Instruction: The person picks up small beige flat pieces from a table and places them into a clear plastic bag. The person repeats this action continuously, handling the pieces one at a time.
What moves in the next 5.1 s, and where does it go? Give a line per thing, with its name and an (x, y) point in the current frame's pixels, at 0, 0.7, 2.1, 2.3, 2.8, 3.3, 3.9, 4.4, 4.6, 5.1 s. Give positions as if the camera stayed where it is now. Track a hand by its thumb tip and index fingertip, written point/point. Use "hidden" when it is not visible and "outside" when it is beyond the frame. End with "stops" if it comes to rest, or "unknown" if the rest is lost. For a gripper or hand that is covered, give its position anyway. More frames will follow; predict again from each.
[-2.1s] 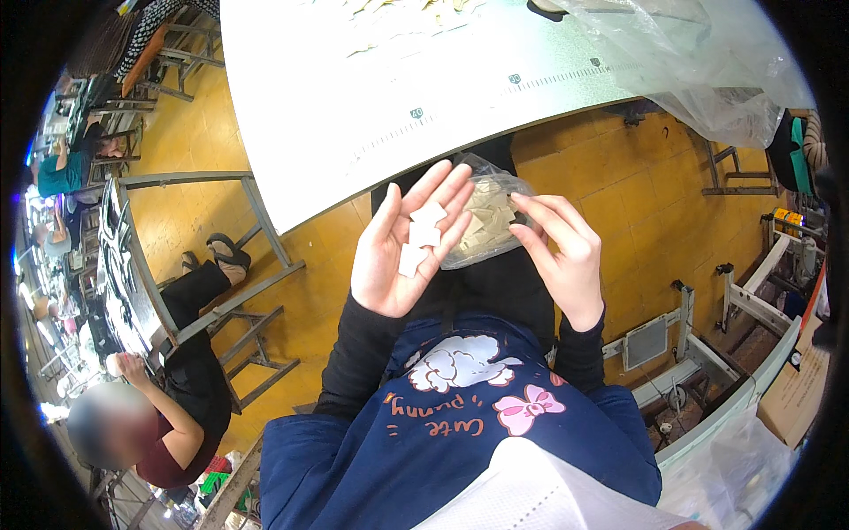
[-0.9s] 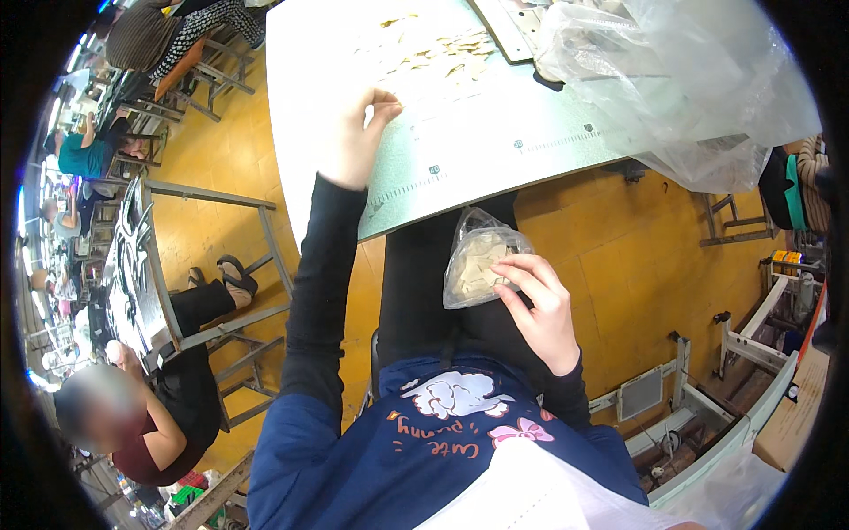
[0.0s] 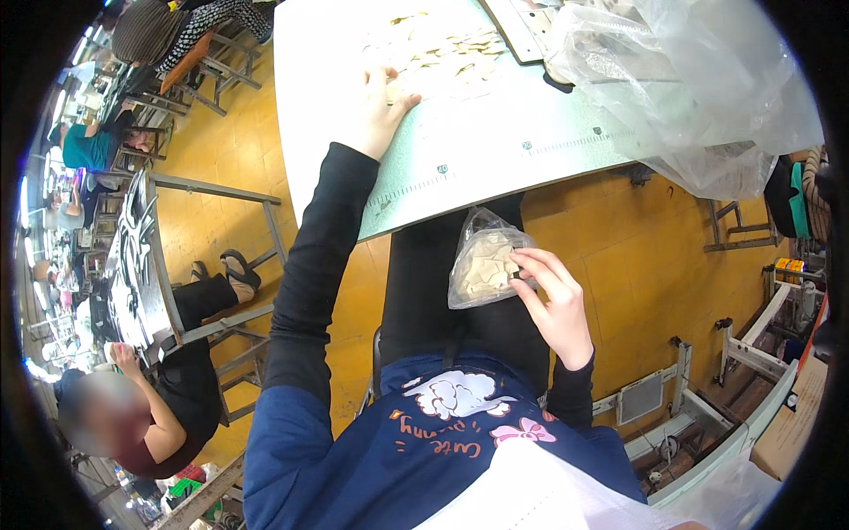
small clear plastic bag of beige pieces: (487, 262) (490, 264) (469, 264) (468, 265) (485, 266) (490, 264) (484, 274) (485, 273) stops
small bunch of flat beige pieces: (394, 90) (398, 195) hidden hidden hidden hidden hidden hidden hidden hidden
handful of flat beige pieces: hidden hidden hidden hidden hidden hidden (467, 50) (488, 38) (494, 45) (458, 220)
left hand: (411, 90)/(390, 73) (378, 147)/(389, 164) (411, 130)/(404, 115) (425, 134)/(416, 126) (466, 272)/(473, 245) (451, 274)/(468, 233) (443, 262)/(448, 246) (435, 257)/(442, 246) (396, 196)/(418, 171) (434, 185)/(475, 171)
right hand: (516, 282)/(515, 259) (532, 285)/(530, 270) (495, 278)/(497, 241) (497, 279)/(498, 242) (519, 287)/(521, 253) (526, 215)/(525, 185) (475, 60)/(472, 49) (493, 44)/(493, 35) (488, 38)/(478, 41) (471, 214)/(461, 187)

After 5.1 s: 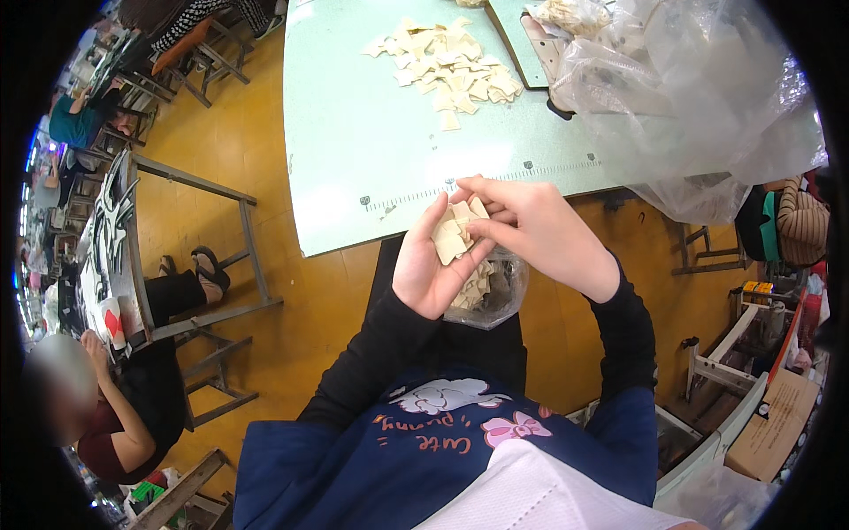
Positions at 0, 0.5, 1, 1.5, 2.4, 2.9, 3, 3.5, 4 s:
handful of flat beige pieces: (458, 229) (457, 287) (459, 313) (427, 319) (427, 312) (411, 324) (407, 323) (419, 302) (449, 321)
left hand: (436, 194)/(474, 185) (470, 272)/(483, 248) (475, 301)/(486, 274) (445, 321)/(442, 251) (435, 294)/(454, 252) (416, 312)/(444, 277) (411, 311)/(441, 274) (412, 302)/(441, 242) (447, 332)/(469, 266)
right hand: (475, 224)/(465, 197) (506, 261)/(496, 238) (491, 301)/(490, 297) (505, 290)/(503, 278) (506, 282)/(505, 266) (520, 225)/(518, 221) (492, 212)/(497, 202) (516, 276)/(514, 264) (460, 311)/(463, 300)

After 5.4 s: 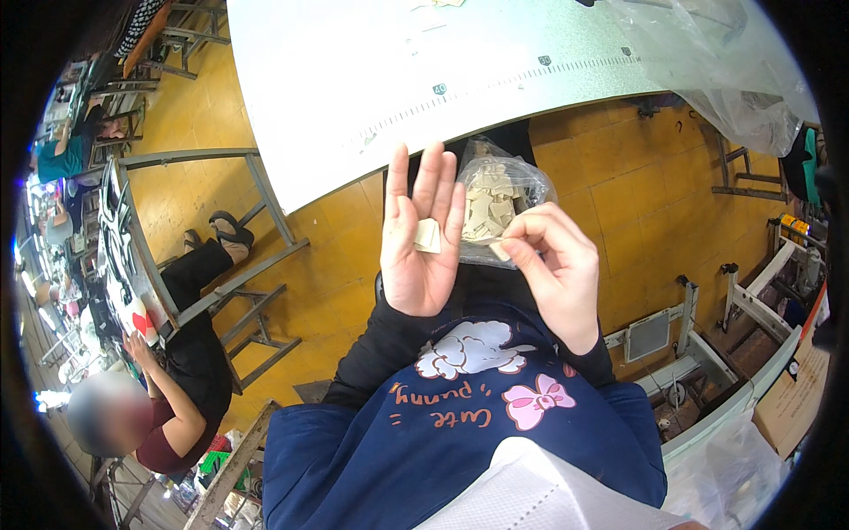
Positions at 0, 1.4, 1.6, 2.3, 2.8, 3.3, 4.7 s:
handful of flat beige pieces: hidden outside outside (414, 56) (443, 173) (471, 246) (445, 244)
left hand: (396, 198)/(395, 146) (381, 48)/(404, 40) (373, 47)/(394, 32) (396, 34)/(429, 19) (420, 138)/(485, 118) (456, 208)/(505, 209) (440, 257)/(490, 180)
right hand: (506, 243)/(507, 239) (459, 9)/outside outside (422, 49)/(399, 19) (518, 187)/(508, 151) (511, 221)/(509, 208) (481, 249)/(483, 232)

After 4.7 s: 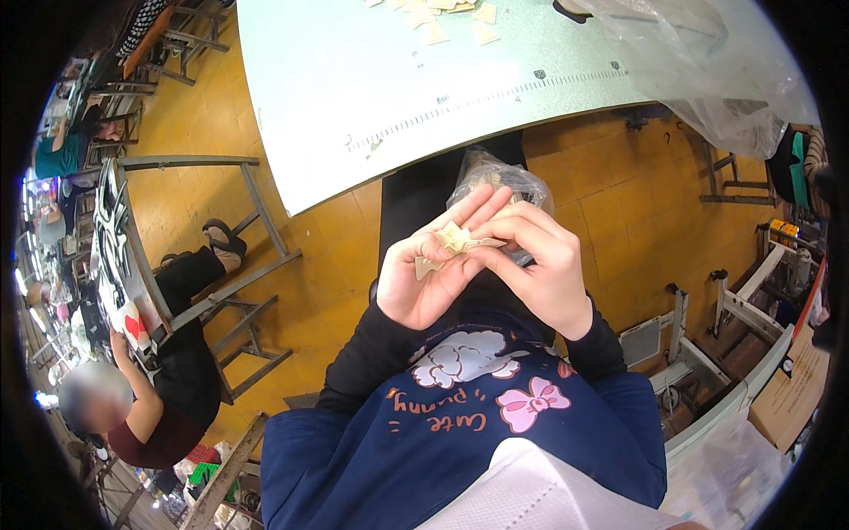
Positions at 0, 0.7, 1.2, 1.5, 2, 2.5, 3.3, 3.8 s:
handful of flat beige pieces: (444, 246) (433, 245) (414, 237) (446, 251) (371, 238) (395, 239) (429, 234) hidden
flat beige piece: (486, 33) (486, 33) (486, 33) (486, 33) (486, 33) (491, 34) (499, 201) hidden
left hand: (440, 258)/(486, 187) (437, 260)/(478, 175) (394, 184)/(456, 159) (441, 212)/(493, 168) (367, 219)/(399, 151) (373, 199)/(414, 163) (399, 194)/(463, 174) (347, 209)/(450, 154)
right hand: (479, 251)/(481, 235) (459, 238)/(460, 222) (507, 246)/(509, 209) (461, 252)/(462, 230) (510, 236)/(510, 209) (471, 45)/(489, 34) (517, 209)/(515, 191) (543, 157)/(541, 147)

